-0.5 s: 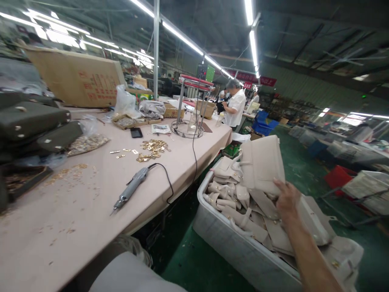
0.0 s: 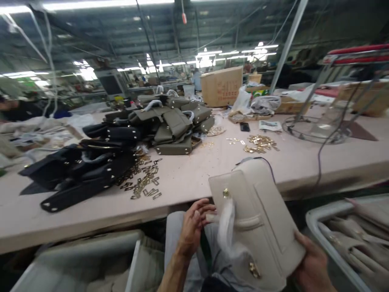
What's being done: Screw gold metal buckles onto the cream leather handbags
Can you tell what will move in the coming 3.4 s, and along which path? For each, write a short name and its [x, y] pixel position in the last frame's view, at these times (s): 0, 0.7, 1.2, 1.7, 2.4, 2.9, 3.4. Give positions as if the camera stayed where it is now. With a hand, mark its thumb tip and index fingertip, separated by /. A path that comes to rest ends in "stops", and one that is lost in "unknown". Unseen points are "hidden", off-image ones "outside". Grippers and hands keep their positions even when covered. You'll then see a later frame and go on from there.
cream leather handbag: [258, 223] [210, 252] [215, 258] [219, 252] [215, 254] stops
left hand: [196, 210]/[206, 201] [187, 234]/[182, 228] [190, 230]/[184, 224] [201, 203]/[205, 210] [194, 206]/[196, 208] [206, 222]/[205, 225] [177, 209]/[176, 211]
right hand: [292, 230]/[282, 226] [241, 238]/[227, 245] [226, 240]/[230, 222] [227, 238]/[229, 225] [225, 238]/[226, 224] stops

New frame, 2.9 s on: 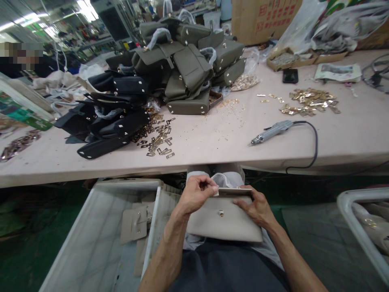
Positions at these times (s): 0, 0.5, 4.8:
cream leather handbag: [224, 214] [224, 211] [228, 204]
left hand: [218, 188]/[217, 190] [188, 172]/[187, 174] [219, 191]/[214, 191]
right hand: [235, 200]/[239, 190] [237, 199]/[239, 191] [320, 137]/[321, 140]

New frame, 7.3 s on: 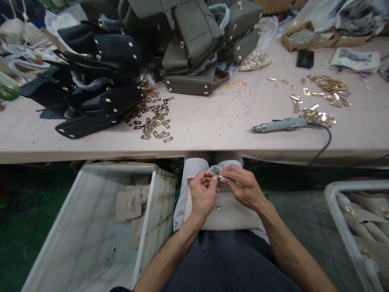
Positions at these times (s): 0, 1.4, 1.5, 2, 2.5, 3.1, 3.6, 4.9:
cream leather handbag: [223, 207] [223, 207] [223, 207] [223, 207] [223, 212] [208, 204] [205, 205] [208, 205]
left hand: [218, 177]/[217, 175] [225, 175]/[224, 174] [225, 175]/[224, 175] [228, 177]/[221, 176] [222, 177]/[220, 180] [214, 174]/[214, 176] [209, 178]/[208, 178] [211, 176]/[210, 177]
right hand: [224, 179]/[219, 180] [222, 169]/[221, 166] [222, 169]/[221, 166] [222, 168]/[222, 166] [216, 170]/[216, 173] [194, 154]/[193, 148] [168, 152]/[163, 147] [166, 144]/[166, 143]

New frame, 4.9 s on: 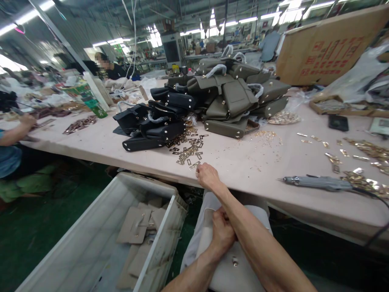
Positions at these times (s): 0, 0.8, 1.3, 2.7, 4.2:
cream leather handbag: [234, 254] [243, 259] [243, 260] [244, 259] [248, 259]
gold buckle backing plate: [198, 166] [239, 212] [239, 212] [242, 216] [239, 212]
left hand: [239, 219]/[238, 219] [240, 210]/[241, 211] [242, 212]/[244, 211] [246, 220]/[247, 216] [243, 214]/[242, 214]
right hand: [200, 174]/[199, 173] [242, 205]/[240, 205] [241, 205]/[241, 205] [248, 218]/[241, 213] [252, 203]/[245, 197]

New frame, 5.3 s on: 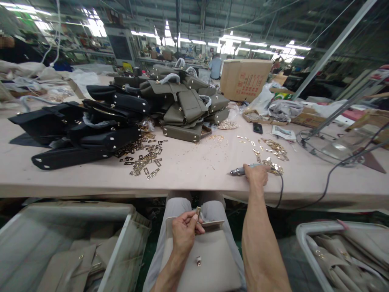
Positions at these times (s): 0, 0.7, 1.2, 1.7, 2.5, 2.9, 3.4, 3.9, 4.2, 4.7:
right hand: [246, 166]/[265, 169] [208, 186]/[211, 174] [198, 169]/[205, 158] [193, 178]/[197, 165] [203, 186]/[206, 174] [209, 188]/[212, 174] [241, 170]/[243, 164] [226, 182]/[222, 175] [245, 170]/[258, 171] [246, 163]/[254, 165]

